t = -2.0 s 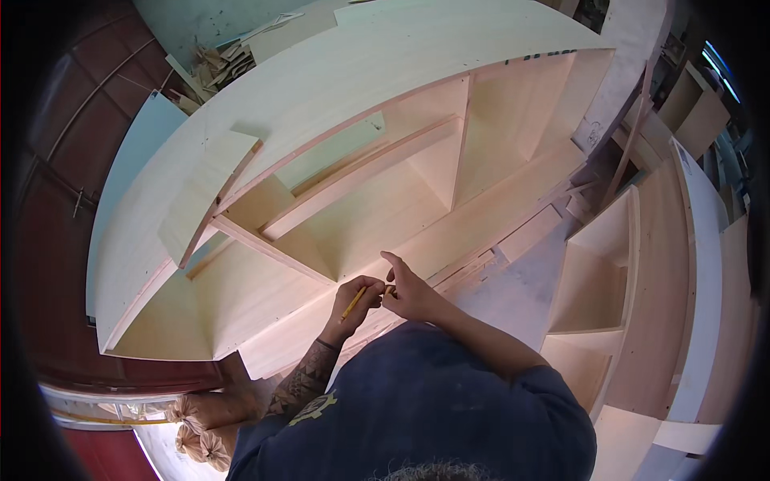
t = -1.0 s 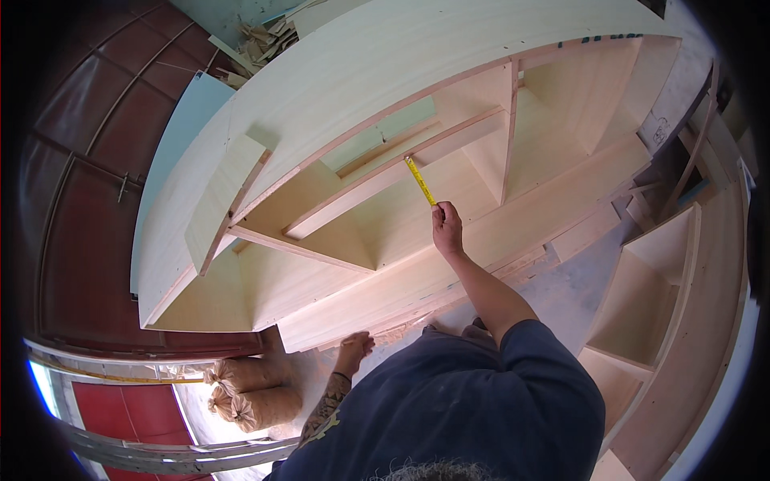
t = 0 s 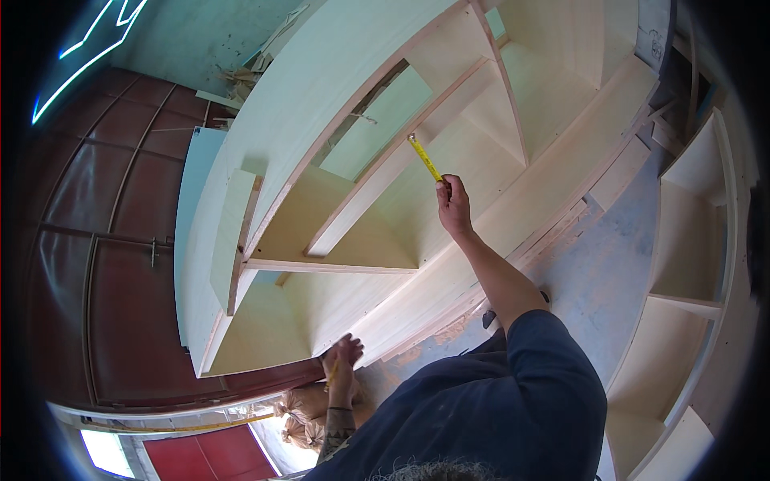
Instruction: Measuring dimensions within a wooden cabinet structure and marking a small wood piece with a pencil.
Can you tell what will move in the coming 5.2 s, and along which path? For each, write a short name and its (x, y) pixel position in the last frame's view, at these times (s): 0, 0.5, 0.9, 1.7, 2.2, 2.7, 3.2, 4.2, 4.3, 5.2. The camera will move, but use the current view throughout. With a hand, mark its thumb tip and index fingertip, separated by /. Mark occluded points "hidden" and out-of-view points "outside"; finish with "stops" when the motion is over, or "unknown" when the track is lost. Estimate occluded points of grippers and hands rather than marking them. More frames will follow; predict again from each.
yellow pencil: (333, 372) (239, 315) (273, 357) (346, 328) (333, 296) (332, 290) (327, 293) (233, 330) (239, 333) (328, 313)
tape measure with yellow blade: (444, 188) (443, 263) (415, 284) (453, 258) (452, 254) (447, 253) (443, 259) (419, 281) (417, 288) (401, 291)
small rectangular plywood board: (235, 238) (235, 238) (260, 242) (387, 228) (390, 226) (390, 227) (386, 232) (228, 247) (231, 245) (225, 250)
left hand: (341, 344)/(351, 337) (224, 287)/(249, 278) (267, 312)/(277, 305) (347, 295)/(364, 282) (328, 263)/(346, 245) (330, 255)/(347, 240) (331, 258)/(346, 244) (215, 305)/(225, 286) (221, 308)/(232, 288) (337, 279)/(334, 277)
right hand: (437, 183)/(440, 181) (434, 250)/(432, 252) (397, 271)/(394, 247) (442, 219)/(436, 236) (439, 215)/(432, 231) (435, 217)/(433, 231) (434, 223)/(434, 237) (418, 260)/(409, 266) (410, 268)/(404, 269) (400, 301)/(389, 274)

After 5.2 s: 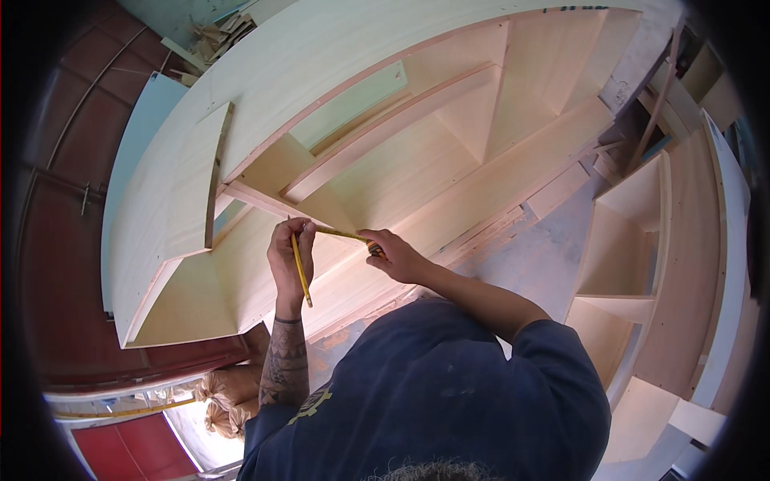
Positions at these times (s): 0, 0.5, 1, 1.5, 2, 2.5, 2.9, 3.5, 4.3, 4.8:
yellow pencil: (300, 265) (254, 276) (258, 239) (253, 208) (256, 242) (281, 262) (256, 216) stops
tape measure with yellow blade: (375, 248) (329, 232) (327, 233) (329, 227) (325, 231) (327, 230) (322, 229) stops
left hand: (315, 227)/(310, 226) (269, 230)/(261, 214) (277, 215)/(278, 205) (279, 197)/(277, 191) (281, 227)/(271, 244) (296, 268)/(286, 282) (278, 198)/(273, 201) (267, 213)/(272, 204) stops
right hand: (368, 261)/(361, 232) (321, 239)/(321, 220) (320, 235)/(315, 221) (324, 224)/(315, 216) (321, 230)/(314, 220) (322, 227)/(316, 218) (318, 227)/(311, 217) (316, 227)/(313, 214) stops

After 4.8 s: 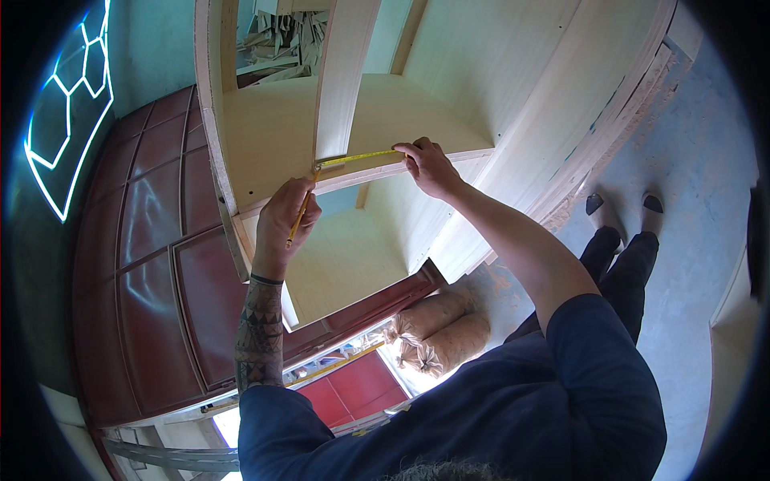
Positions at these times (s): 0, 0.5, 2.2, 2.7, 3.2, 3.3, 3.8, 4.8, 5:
yellow pencil: (300, 215) (300, 213) (298, 211) (306, 210) (297, 224) (297, 227) (292, 228) (288, 202) (286, 201)
tape measure with yellow blade: (411, 156) hidden (412, 158) (515, 178) (502, 188) (470, 169) (423, 160) stops
left hand: (309, 201)/(309, 188) (309, 200)/(308, 190) (311, 198)/(308, 192) (314, 197)/(313, 191) (306, 199)/(304, 192) (304, 206)/(301, 197) (297, 209)/(296, 199) (301, 184)/(301, 176) (301, 180)/(301, 176)

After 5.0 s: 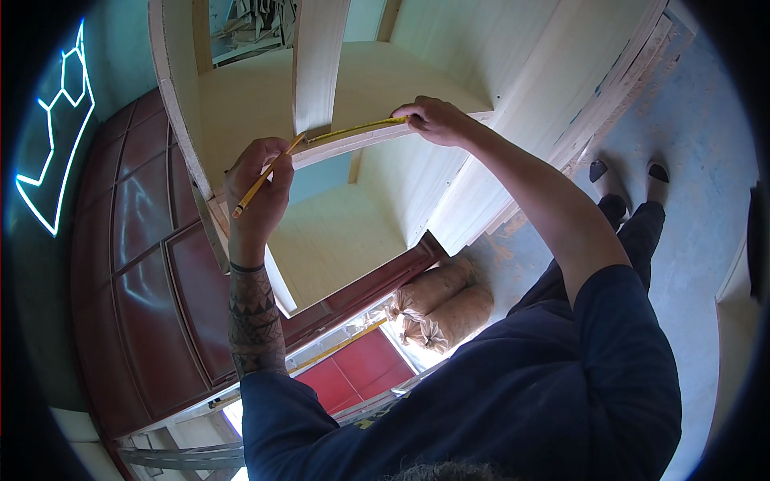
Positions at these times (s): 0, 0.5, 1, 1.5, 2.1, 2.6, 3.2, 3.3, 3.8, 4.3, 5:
yellow pencil: (267, 177) (256, 175) (256, 180) (257, 180) (276, 176) (286, 165) (276, 165) (276, 164) (285, 159) stops
tape measure with yellow blade: (414, 120) (413, 122) (412, 121) (412, 121) (412, 123) (412, 123) (412, 123) (412, 122) (412, 125) (477, 148) (535, 185)
left hand: (282, 152)/(282, 148) (273, 155)/(272, 153) (273, 155)/(272, 153) (272, 158)/(272, 155) (299, 156)/(298, 152) (304, 152)/(303, 147) stops
right hand: (408, 116)/(396, 114) (410, 118)/(396, 118) (408, 119)/(395, 118) (408, 119)/(395, 119) (408, 119)/(392, 118) (407, 120)/(393, 120) (406, 120)/(393, 119) (407, 121)/(393, 119) (407, 122)/(394, 121) (474, 145)/(467, 132) (533, 183)/(528, 171)

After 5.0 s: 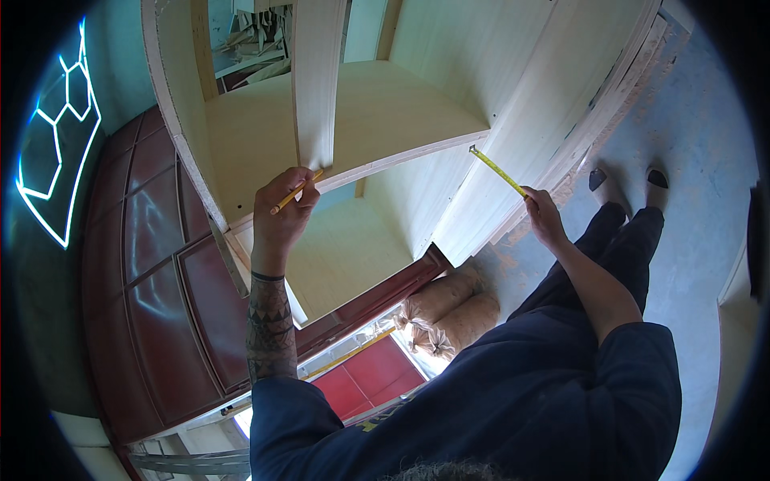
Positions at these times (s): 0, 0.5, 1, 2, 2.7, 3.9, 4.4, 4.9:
yellow pencil: (296, 192) (296, 195) (275, 213) (282, 214) (282, 213) (298, 205) stops
tape measure with yellow blade: (532, 201) (532, 203) (451, 168) (417, 153) (417, 154) (555, 208) stops
left hand: (308, 185)/(308, 179) (311, 182)/(309, 178) (276, 190)/(274, 175) (284, 189)/(283, 177) (285, 187)/(282, 175) (314, 189)/(313, 182) stops
right hand: (530, 199)/(525, 187) (530, 202)/(524, 191) (446, 170)/(432, 160) (411, 156)/(395, 148) (411, 155)/(396, 147) (553, 206)/(547, 194) stops

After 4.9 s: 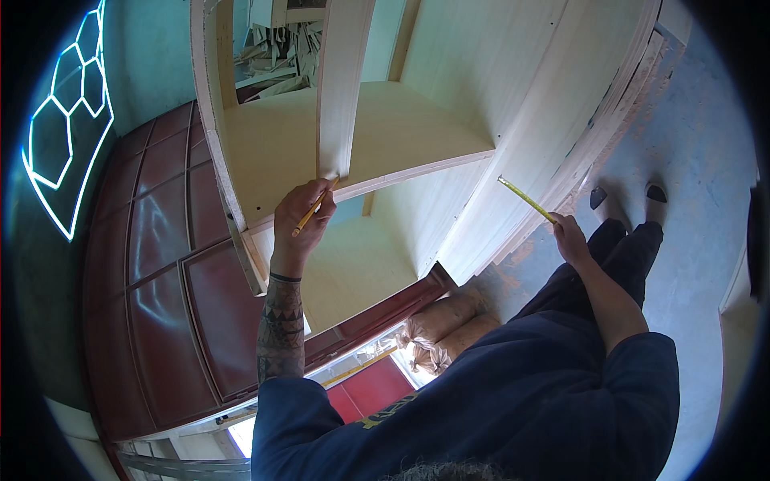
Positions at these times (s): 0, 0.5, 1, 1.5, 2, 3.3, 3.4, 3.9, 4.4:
yellow pencil: (314, 208) (315, 209) (300, 226) (303, 223) (302, 221) hidden hidden (542, 215) (542, 221)
tape measure with yellow blade: (561, 226) (568, 226) (570, 225) (568, 228) (569, 229) (652, 180) (634, 175) (582, 190) (607, 202)
left hand: (329, 198)/(328, 187) (330, 196)/(328, 190) (313, 204)/(313, 198) (316, 202)/(314, 197) (316, 204)/(316, 197) (520, 266)/(524, 269) (535, 245)/(538, 243) (555, 191)/(557, 185) (562, 205)/(563, 193)
right hand: (557, 224)/(553, 213) (565, 223)/(561, 213) (566, 223)/(562, 213) (566, 226)/(562, 216) (566, 227)/(562, 217) (644, 186)/(639, 169) (625, 184)/(618, 167) (582, 213)/(552, 160) (611, 219)/(587, 171)

